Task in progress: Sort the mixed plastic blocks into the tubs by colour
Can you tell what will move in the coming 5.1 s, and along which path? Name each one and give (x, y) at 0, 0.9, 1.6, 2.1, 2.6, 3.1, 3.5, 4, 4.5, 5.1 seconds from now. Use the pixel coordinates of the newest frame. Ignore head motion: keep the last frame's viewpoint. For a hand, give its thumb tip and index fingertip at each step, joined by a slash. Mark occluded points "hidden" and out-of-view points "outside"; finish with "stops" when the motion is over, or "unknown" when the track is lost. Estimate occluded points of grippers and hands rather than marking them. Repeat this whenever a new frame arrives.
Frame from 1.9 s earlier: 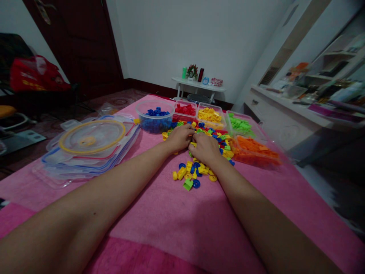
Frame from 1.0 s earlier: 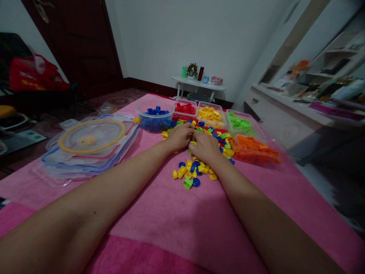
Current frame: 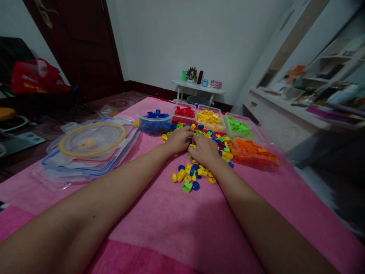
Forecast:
left hand: (190, 139)/(195, 139) (190, 139)/(195, 139) (190, 139)/(195, 140) (190, 140)/(195, 140) (192, 139)/(196, 140) (194, 139)/(196, 141) (194, 138)/(196, 140) (193, 137)/(195, 139) (199, 143)/(198, 143) (197, 122)/(200, 121)

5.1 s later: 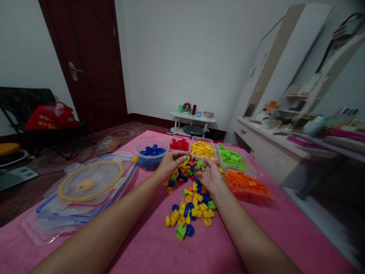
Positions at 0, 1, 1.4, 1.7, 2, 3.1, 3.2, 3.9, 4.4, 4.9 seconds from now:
small yellow plastic blocks: hidden hidden hidden hidden hidden hidden hidden hidden (199, 171) (210, 147)
left hand: (188, 160)/(191, 158) (174, 148)/(180, 151) (173, 149)/(179, 151) (168, 149)/(175, 149) (175, 148)/(179, 150) (198, 192)/(200, 172) (195, 191)/(198, 169) (188, 184)/(190, 181) (197, 165)/(200, 159) (185, 166)/(184, 156)
right hand: (202, 156)/(201, 158) (232, 141)/(232, 146) (224, 148)/(226, 152) (172, 172)/(174, 169) (182, 166)/(184, 166) (203, 165)/(203, 164) (203, 174)/(201, 171) (199, 180)/(197, 175) (199, 160)/(195, 160) (207, 138)/(207, 142)

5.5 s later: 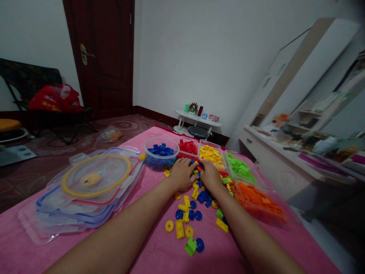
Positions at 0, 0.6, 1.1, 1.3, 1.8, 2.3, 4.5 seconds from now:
left hand: (199, 177)/(197, 165) (205, 187)/(203, 181) (206, 199)/(208, 191) (207, 187)/(209, 182) (206, 165)/(208, 168) (184, 152)/(186, 148) (196, 166)/(199, 165)
right hand: (204, 170)/(200, 162) (222, 186)/(217, 183) (219, 198)/(215, 191) (216, 190)/(214, 184) (210, 171)/(205, 164) (206, 179)/(203, 174) (206, 180)/(202, 175)

